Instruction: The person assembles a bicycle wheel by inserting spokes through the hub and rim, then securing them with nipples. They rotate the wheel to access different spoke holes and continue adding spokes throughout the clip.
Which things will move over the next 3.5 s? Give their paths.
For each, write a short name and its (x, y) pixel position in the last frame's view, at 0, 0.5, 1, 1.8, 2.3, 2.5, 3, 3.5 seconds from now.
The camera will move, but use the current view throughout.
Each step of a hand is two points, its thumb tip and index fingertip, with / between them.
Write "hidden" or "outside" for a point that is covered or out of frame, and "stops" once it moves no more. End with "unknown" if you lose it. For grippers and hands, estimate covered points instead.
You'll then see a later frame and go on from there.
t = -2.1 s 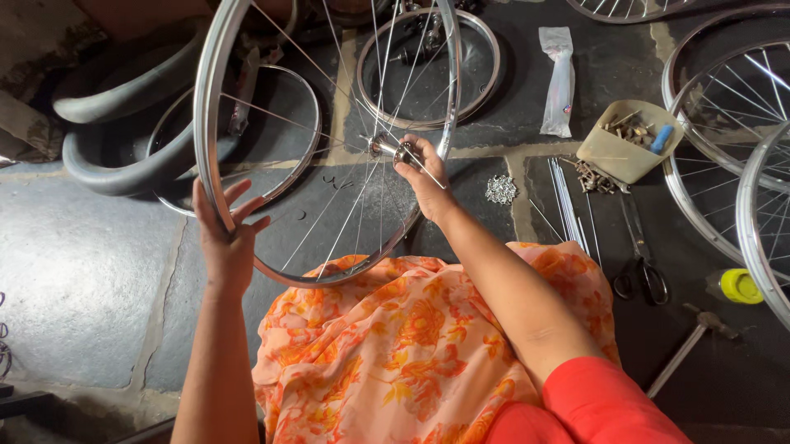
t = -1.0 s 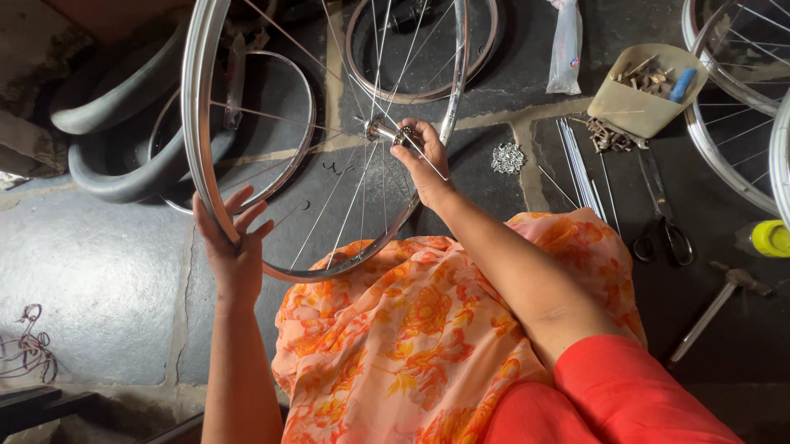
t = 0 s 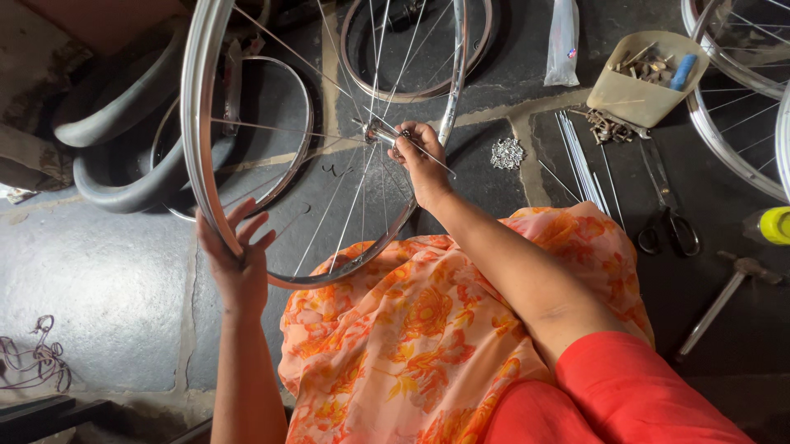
partly laced silver bicycle wheel: (349, 121) (353, 119) (347, 127) (340, 135) (344, 138) (345, 140) (345, 138) (345, 132)
thin steel spoke: (423, 150) (403, 132) (397, 146) (318, 110) (354, 48) (365, 49) (374, 48) hidden
left hand: (256, 249)/(202, 201) (247, 190)/(246, 158) (347, 105)/(355, 110) (287, 73)/(289, 69) outside (389, 4)/outside outside (294, 15)/(310, 13)
right hand: (397, 141)/(402, 129) (399, 158)/(409, 133) (395, 168)/(402, 142) (394, 169)/(401, 142) (396, 165)/(400, 134) (397, 166)/(402, 135) (394, 169)/(399, 136) (391, 153)/(395, 143)

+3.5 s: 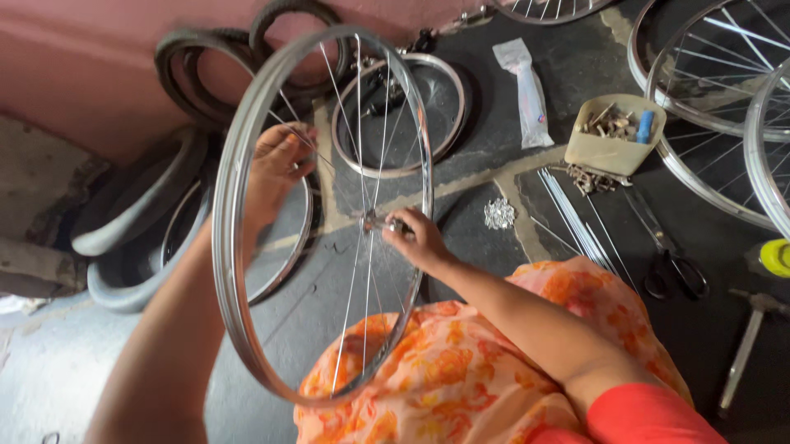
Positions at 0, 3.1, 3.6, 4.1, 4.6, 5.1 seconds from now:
partly laced silver bicycle wheel: (343, 216) (418, 166) (416, 157) (418, 153) (426, 158) (433, 157)
right hand: (388, 230)/(391, 220) (414, 163)/(414, 169) (418, 165)/(407, 164) (422, 165)/(425, 164) (423, 167)/(427, 166) (431, 162)/(432, 158)

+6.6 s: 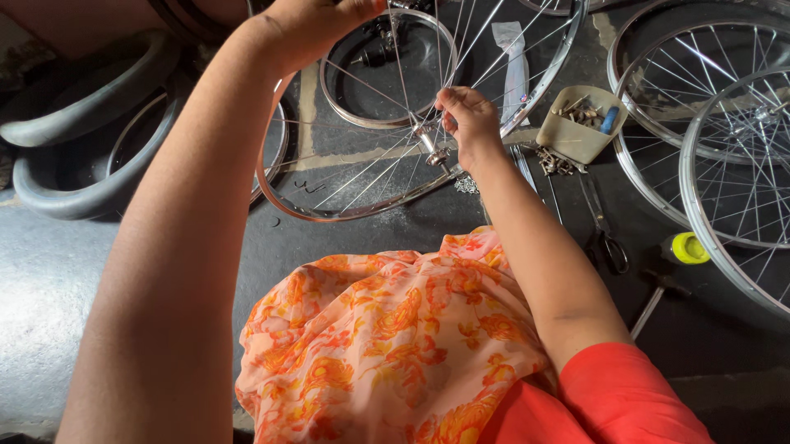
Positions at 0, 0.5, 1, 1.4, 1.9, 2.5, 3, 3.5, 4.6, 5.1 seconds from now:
partly laced silver bicycle wheel: (420, 99) (424, 96) (422, 96) (420, 97) (420, 98) (421, 99) (413, 95) (391, 105) (319, 151) (315, 124)
left hand: (383, 4)/outside (397, 8)/(388, 2) (393, 5)/outside (388, 3)/outside (393, 4)/(383, 6) (385, 2)/(387, 4) outside/(381, 16) (356, 34)/(353, 28) (283, 252)/(266, 238) (262, 226)/(246, 210)
right hand: (443, 91)/(444, 97) (447, 84)/(449, 95) (446, 86)/(447, 94) (440, 94)/(443, 98) (414, 110)/(416, 108) (423, 109)/(420, 107) (434, 130)/(430, 124) (418, 117)/(415, 111) (469, 141)/(467, 130) (475, 203)/(473, 197)

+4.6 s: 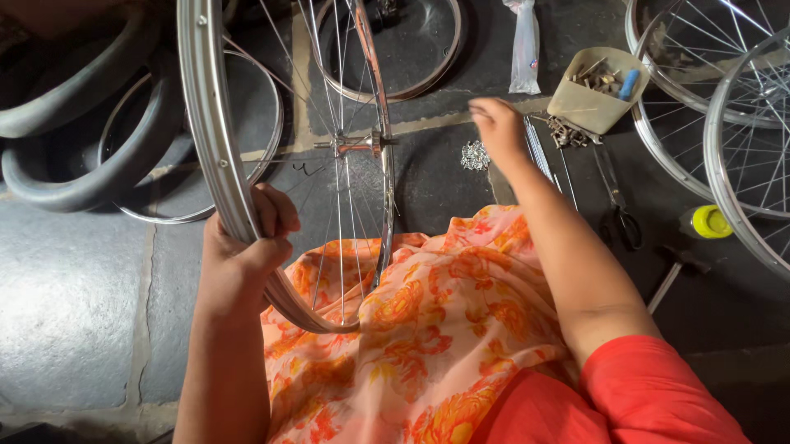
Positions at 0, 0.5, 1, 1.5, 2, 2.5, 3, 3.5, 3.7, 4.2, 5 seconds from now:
partly laced silver bicycle wheel: (315, 138) (308, 108) (321, 100) (315, 108) (314, 107) (395, 99) (385, 100) (388, 103) (390, 102) (362, 110) (358, 113)
small metal spoke nipple: hidden hidden hidden (487, 165) (487, 151) hidden hidden hidden hidden (495, 200) (407, 152)
left hand: (283, 250)/(264, 236) (259, 225)/(240, 207) (261, 215)/(248, 198) (263, 214)/(248, 196) (278, 201)/(265, 183) (453, 112)/(443, 90) (436, 144)/(455, 129) (435, 147)/(443, 146) (435, 157)/(440, 158) (414, 152)/(422, 150) (418, 145)/(426, 137)
right hand: (475, 115)/(473, 102) (481, 179)/(479, 172) (479, 169)/(481, 167) (480, 162)/(480, 160) (488, 144)/(487, 143) (430, 269)/(426, 265) (444, 271)/(439, 270) (446, 277)/(443, 279) (449, 282)/(444, 280) (506, 206)/(493, 199) (417, 152)/(409, 143)

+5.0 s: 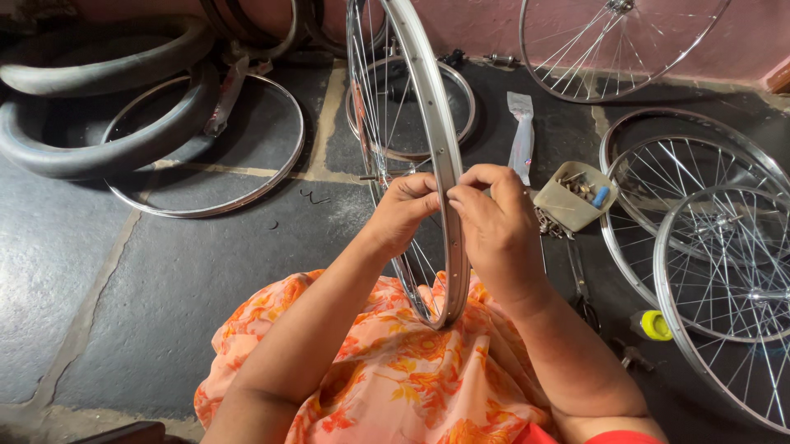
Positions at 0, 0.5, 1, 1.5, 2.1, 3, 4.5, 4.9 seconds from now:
partly laced silver bicycle wheel: (407, 158) (402, 157) (400, 156) (398, 159) (394, 162) (390, 161) (391, 160) (369, 152)
left hand: (444, 197)/(451, 193) (434, 198)/(442, 193) (434, 203)/(442, 193) (432, 202)/(441, 200) (425, 205)/(437, 208) (418, 206)/(430, 213) (421, 208)/(432, 208) (383, 194)/(331, 132)
right hand: (455, 199)/(453, 190) (447, 213)/(442, 198) (448, 219)/(439, 203) (445, 289)/(469, 254) (435, 295)/(454, 265) (433, 299)/(444, 272) (431, 296)/(443, 272) (353, 306)/(357, 275)

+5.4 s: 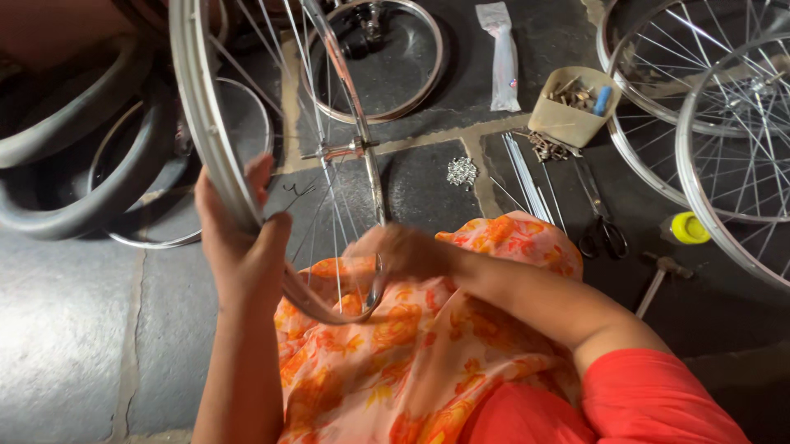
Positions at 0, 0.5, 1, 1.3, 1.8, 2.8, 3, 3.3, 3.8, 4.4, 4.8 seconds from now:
partly laced silver bicycle wheel: (296, 138) (296, 140) (280, 140) (272, 140) (285, 139) (284, 128) (284, 129) (286, 127) (300, 128) (312, 139) (332, 142)
thin steel spoke: hidden hidden hidden hidden hidden (410, 164) (405, 161) (395, 157) (384, 154) (334, 139) (343, 149)
left hand: (278, 219)/(221, 158) (265, 284)/(213, 227) (245, 279)/(184, 222) (234, 280)/(170, 222) (227, 272)/(177, 205) (175, 227)/(128, 159) (178, 227)/(128, 159) (178, 225)/(129, 158) (193, 238)/(153, 168) (233, 258)/(198, 196) (220, 205)/(244, 174)
right hand: (371, 275)/(357, 262) (546, 227)/(549, 223) (560, 217)/(562, 216) (548, 219)/(556, 220) (554, 228)/(563, 230) (469, 193)/(449, 176) (465, 190)/(445, 173) (454, 186)/(434, 169) (444, 177)/(427, 163) (379, 157)/(375, 145) (368, 175)/(371, 139)

